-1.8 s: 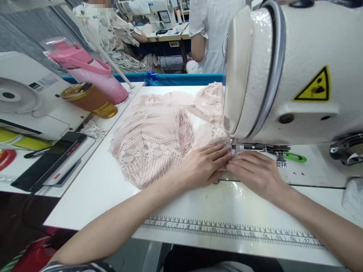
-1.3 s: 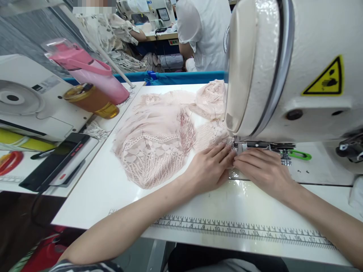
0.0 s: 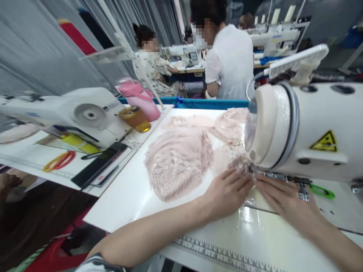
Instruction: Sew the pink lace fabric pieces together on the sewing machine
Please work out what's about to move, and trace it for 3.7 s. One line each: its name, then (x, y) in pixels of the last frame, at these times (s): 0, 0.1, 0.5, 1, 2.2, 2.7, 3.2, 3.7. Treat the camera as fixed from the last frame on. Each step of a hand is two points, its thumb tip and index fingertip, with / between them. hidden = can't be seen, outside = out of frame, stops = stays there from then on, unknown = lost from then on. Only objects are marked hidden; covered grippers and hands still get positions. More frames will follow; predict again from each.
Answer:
left hand: (248, 192)/(253, 181) (246, 192)/(252, 183) (247, 195)/(252, 184) (245, 192)/(250, 186) (251, 194)/(253, 179) (251, 190)/(248, 175) (251, 191)/(247, 173) (249, 192)/(248, 177)

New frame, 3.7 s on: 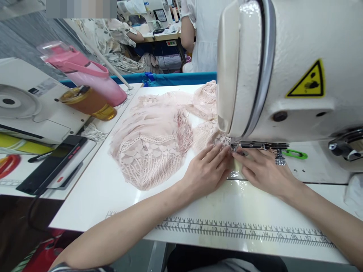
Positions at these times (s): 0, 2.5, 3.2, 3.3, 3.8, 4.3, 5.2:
pink lace fabric piece: (210, 138) (212, 135) (213, 138) (211, 140) (212, 142) (209, 144) (210, 149)
left hand: (231, 169)/(231, 154) (199, 104)/(196, 98) (213, 122)/(209, 118) (205, 121)/(203, 118) (199, 156)/(210, 157) (187, 155)/(200, 140) (196, 150)/(203, 150)
right hand: (246, 163)/(234, 153) (274, 161)/(267, 154) (276, 159)/(275, 150) (276, 159)/(274, 151) (272, 160)/(270, 148) (278, 161)/(266, 148) (284, 161)/(278, 154)

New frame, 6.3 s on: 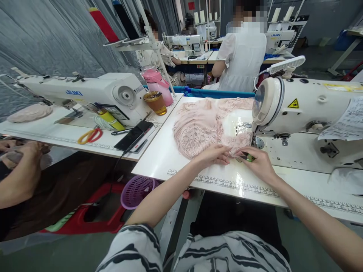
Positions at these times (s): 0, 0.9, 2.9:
green thread snips: (246, 157) (233, 163) hidden
left hand: (233, 147)/(230, 154) (227, 167)/(225, 171) (194, 209)/(201, 206)
right hand: (238, 157)/(235, 155) (247, 166)/(235, 158) (283, 141)/(283, 143)

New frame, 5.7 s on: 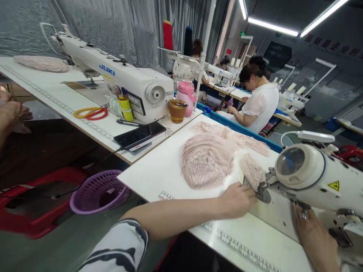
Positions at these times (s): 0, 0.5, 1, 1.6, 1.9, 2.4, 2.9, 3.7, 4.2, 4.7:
pink lace fabric piece: (204, 166) (204, 166) (212, 171) (246, 214) (244, 229) (246, 230) (246, 220) (249, 210) (249, 199) (246, 192)
left hand: (248, 199)/(251, 201) (233, 186)/(235, 181) (223, 169)/(223, 170) (253, 226)/(254, 217) (248, 205)/(246, 205) (255, 202)/(256, 201) (257, 196)/(251, 197) (265, 221)/(266, 208) (261, 208)/(264, 199) (262, 205)/(265, 196)

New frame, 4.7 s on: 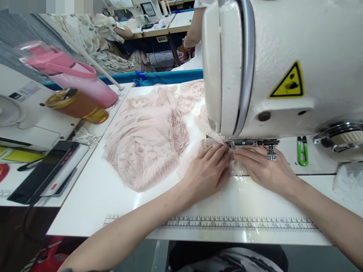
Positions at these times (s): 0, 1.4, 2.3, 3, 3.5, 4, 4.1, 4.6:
pink lace fabric piece: (204, 165) (203, 160) (204, 160) (203, 161) (201, 160) (201, 159) (201, 158) (206, 157)
left hand: (228, 168)/(232, 154) (233, 169)/(230, 152) (235, 169)/(231, 151) (235, 170)/(231, 150) (236, 172)/(230, 150) (235, 171)/(229, 149) (234, 170)/(229, 149) (217, 217)/(210, 189)

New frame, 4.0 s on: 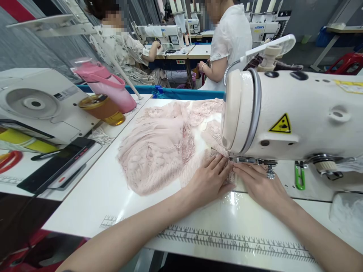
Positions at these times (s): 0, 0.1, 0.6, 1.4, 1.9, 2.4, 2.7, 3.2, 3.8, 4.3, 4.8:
pink lace fabric piece: (205, 171) (205, 170) (211, 169) (212, 168) (211, 164) (213, 163) (214, 163) (213, 162) (211, 160) (212, 159) (211, 157)
left hand: (236, 186)/(232, 164) (236, 185)/(232, 164) (216, 229)/(212, 200) (215, 170)/(216, 180) (223, 180)/(232, 169) (217, 179)/(230, 168) (215, 177)/(229, 167) (222, 180)/(228, 165) (227, 180)/(230, 165) (226, 177)/(230, 165) (220, 175)/(225, 171)
right hand: (249, 174)/(235, 169) (250, 175)/(235, 169) (246, 178)/(231, 173) (237, 182)/(230, 177) (237, 181)/(230, 183) (233, 181)/(226, 181) (233, 179)/(225, 180) (238, 179)/(227, 178) (240, 174)/(233, 172) (241, 172)/(234, 169) (240, 175)/(230, 173)

